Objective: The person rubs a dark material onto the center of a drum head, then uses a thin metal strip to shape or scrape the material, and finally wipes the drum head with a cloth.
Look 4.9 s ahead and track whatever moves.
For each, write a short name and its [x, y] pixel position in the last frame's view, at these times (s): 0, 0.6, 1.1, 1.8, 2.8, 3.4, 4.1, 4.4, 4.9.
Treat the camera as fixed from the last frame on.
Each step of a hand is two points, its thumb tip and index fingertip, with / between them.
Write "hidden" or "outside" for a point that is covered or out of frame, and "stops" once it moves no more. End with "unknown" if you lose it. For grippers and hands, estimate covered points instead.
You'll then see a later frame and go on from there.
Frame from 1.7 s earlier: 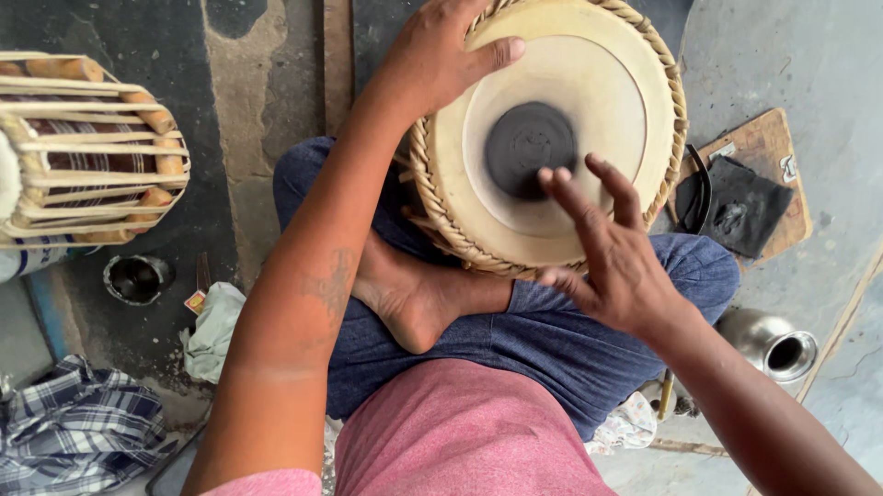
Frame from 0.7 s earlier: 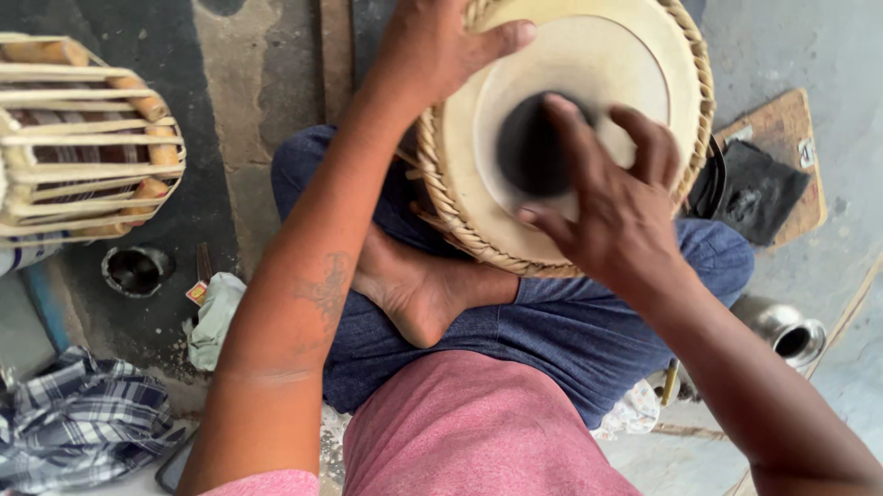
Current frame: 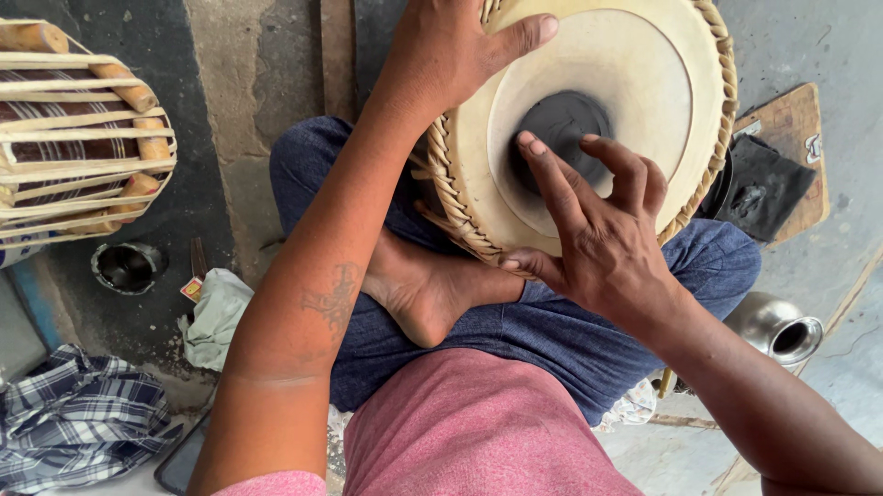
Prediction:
tabla drum with wide cream head: [579, 117] [579, 119] [570, 116] [578, 111] [562, 126] [571, 114] [564, 115] [564, 107] [594, 123]
thin flexible metal strip: [727, 179] [727, 179] [727, 179] [727, 179] [727, 179] [727, 179] [727, 179] [727, 179] [758, 211]
left hand: [549, 31]/outside [533, 45]/outside [543, 35]/outside [553, 32]/outside [532, 52]/outside [553, 43]/outside [549, 45]/outside [562, 21]/outside [718, 89]/[745, 63]
right hand: [497, 266]/[533, 142] [547, 239]/[614, 134] [556, 299]/[589, 191] [524, 245]/[584, 120] [595, 225]/[653, 139] [540, 221]/[600, 109] [595, 207]/[688, 109] [777, 166]/[806, 141] [801, 172]/[806, 172]

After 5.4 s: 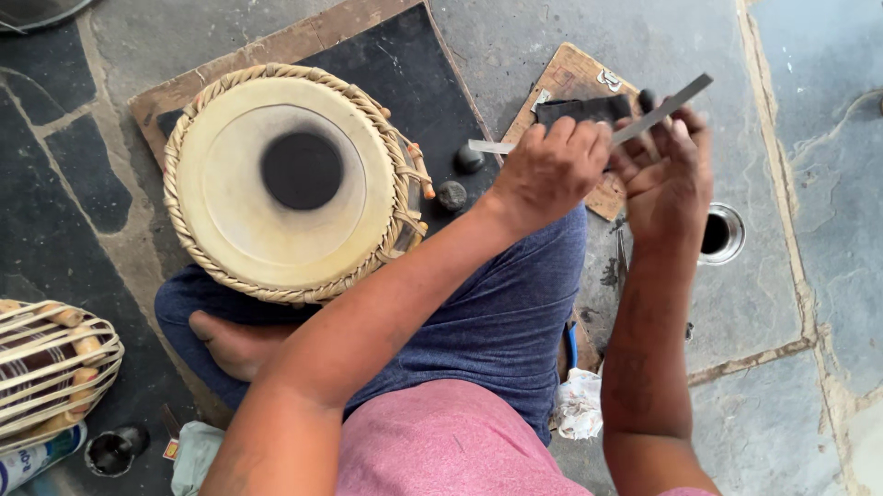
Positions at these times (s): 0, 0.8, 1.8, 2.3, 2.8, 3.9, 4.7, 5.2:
thin flexible metal strip: [607, 138] [571, 167] [548, 180] [541, 153] [545, 188] [558, 197] [550, 199] [562, 199]
left hand: [593, 148]/[592, 131] [538, 181]/[551, 155] [505, 179]/[522, 165] [497, 161]/[508, 144] [500, 206]/[504, 191] [517, 225]/[511, 217] [519, 221]/[513, 227] [530, 232]/[512, 225]
right hand: [672, 132]/[675, 111] [628, 168]/[625, 136] [594, 207]/[574, 157] [583, 197]/[565, 153] [581, 187]/[653, 147] [605, 182]/[598, 169] [570, 198]/[554, 180] [575, 199]/[565, 199]

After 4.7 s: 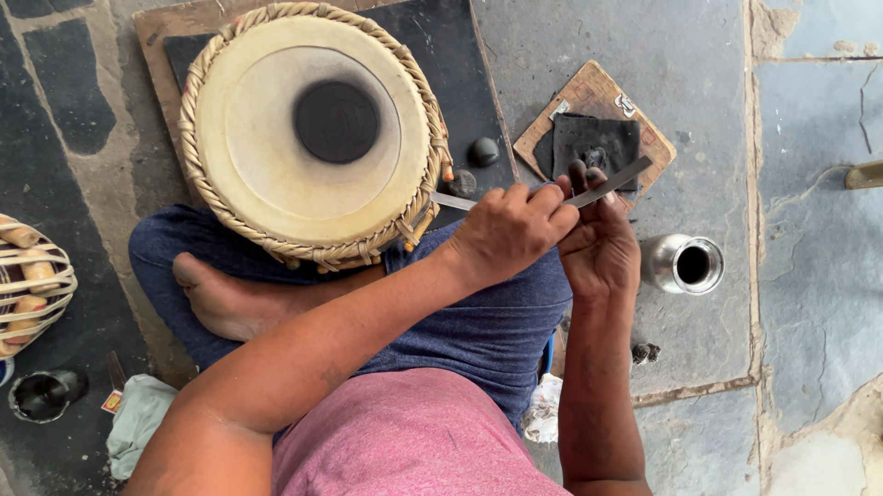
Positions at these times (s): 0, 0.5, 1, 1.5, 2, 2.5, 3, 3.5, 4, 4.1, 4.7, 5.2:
thin flexible metal strip: [568, 203] [580, 202] [541, 203] [513, 212] [510, 213] [497, 247] [487, 274] [535, 241] [527, 236] [520, 235] [512, 227] [517, 222]
left hand: [559, 209]/[552, 214] [564, 223]/[548, 213] [527, 232]/[509, 238] [502, 246]/[487, 254] [499, 247]/[484, 253] [485, 262]/[480, 252] [460, 291]/[441, 271] [468, 290]/[458, 293] [464, 296]/[456, 300] [461, 296]/[454, 299] [456, 293]/[448, 294] [457, 290]/[448, 290]
right hand: [606, 197]/[592, 178] [606, 200]/[596, 199] [627, 158]/[621, 156] [610, 157]/[609, 147] [623, 168]/[625, 159] [524, 245]/[522, 208] [542, 262]/[543, 263] [499, 284]/[501, 278] [509, 265]/[514, 267] [517, 256]/[519, 257] [533, 221]/[533, 224] [521, 240]/[520, 238]

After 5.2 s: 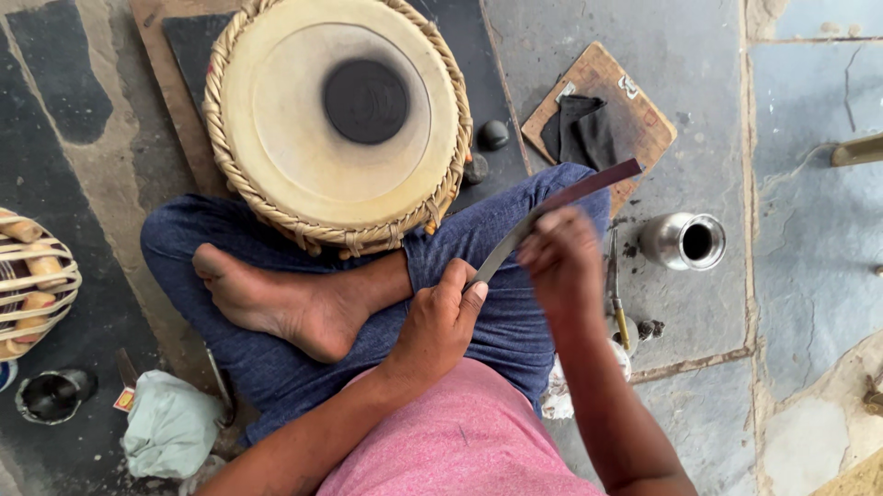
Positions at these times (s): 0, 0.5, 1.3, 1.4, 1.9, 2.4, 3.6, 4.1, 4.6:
tabla drum with wide cream head: [337, 118] [337, 118] [337, 118] [337, 118] [337, 118] [337, 118] [337, 118] [337, 118] [365, 107]
thin flexible metal strip: [541, 211] [551, 213] [530, 181] [529, 175] [499, 174] [433, 148] [390, 73] [394, 124] [405, 130]
left hand: [483, 281]/[472, 281] [487, 280]/[476, 275] [469, 254]/[460, 249] [469, 245]/[461, 239] [438, 245]/[429, 248] [370, 221]/[366, 215] [309, 142]/[331, 91] [305, 161]/[337, 118] [282, 142]/[240, 84]
right hand: [542, 229]/[542, 227] [541, 225]/[546, 230] [508, 212]/[512, 213] [491, 227]/[493, 226] [507, 185]/[506, 185] [506, 130]/[503, 120] [461, 120]/[443, 83] [449, 191]/[439, 149] [455, 192]/[449, 155]

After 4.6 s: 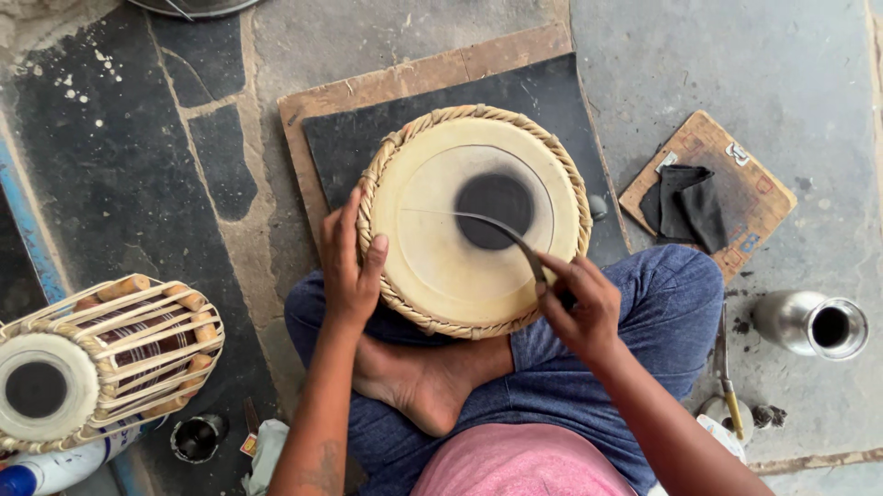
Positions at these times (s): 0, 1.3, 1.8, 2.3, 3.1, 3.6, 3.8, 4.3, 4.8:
tabla drum with wide cream head: [472, 220] [447, 246] stops
thin flexible metal strip: [497, 225] [487, 241] [506, 248] [577, 193] [785, 296] [730, 263] [686, 263] [656, 296] [640, 284]
black cloth: [674, 219] [674, 219] [674, 219] [674, 219] [674, 219] [674, 219] [674, 219] [661, 232] [665, 222]
right hand: [543, 281]/[539, 249] [491, 273]/[478, 246] [501, 290]/[490, 248] [614, 268]/[603, 241] [696, 280]/[694, 274] [734, 257]/[735, 253] [695, 258]/[699, 248] [661, 200]/[660, 207] [707, 208]/[713, 200]

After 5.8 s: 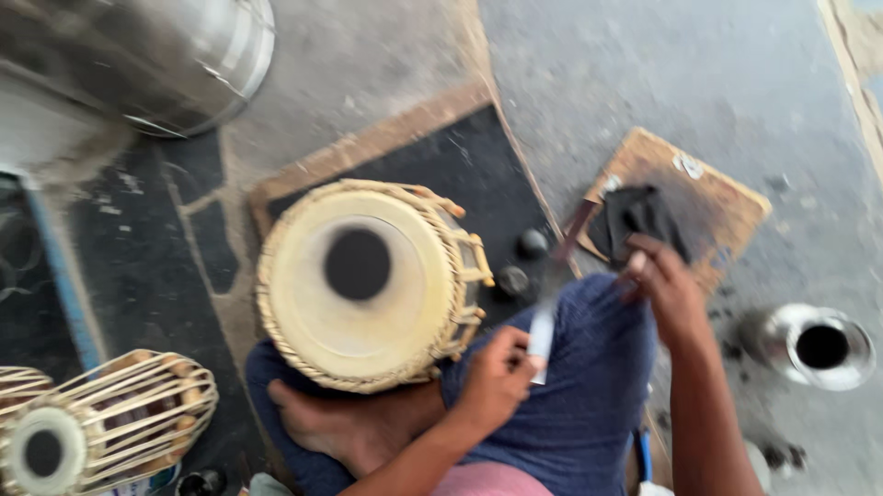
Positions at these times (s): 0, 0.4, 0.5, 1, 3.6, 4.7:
thin flexible metal strip: [555, 282] [662, 276] [637, 254] stops
left hand: [544, 361]/[540, 352] [522, 371]/[516, 339] [474, 369]/[475, 341] [323, 315]/[329, 298] unknown
right hand: [627, 271]/[624, 251] [671, 228]/[672, 209] [666, 238]/[673, 214] [810, 290]/[826, 292] [641, 462]/[646, 447] [261, 495]/[254, 493]

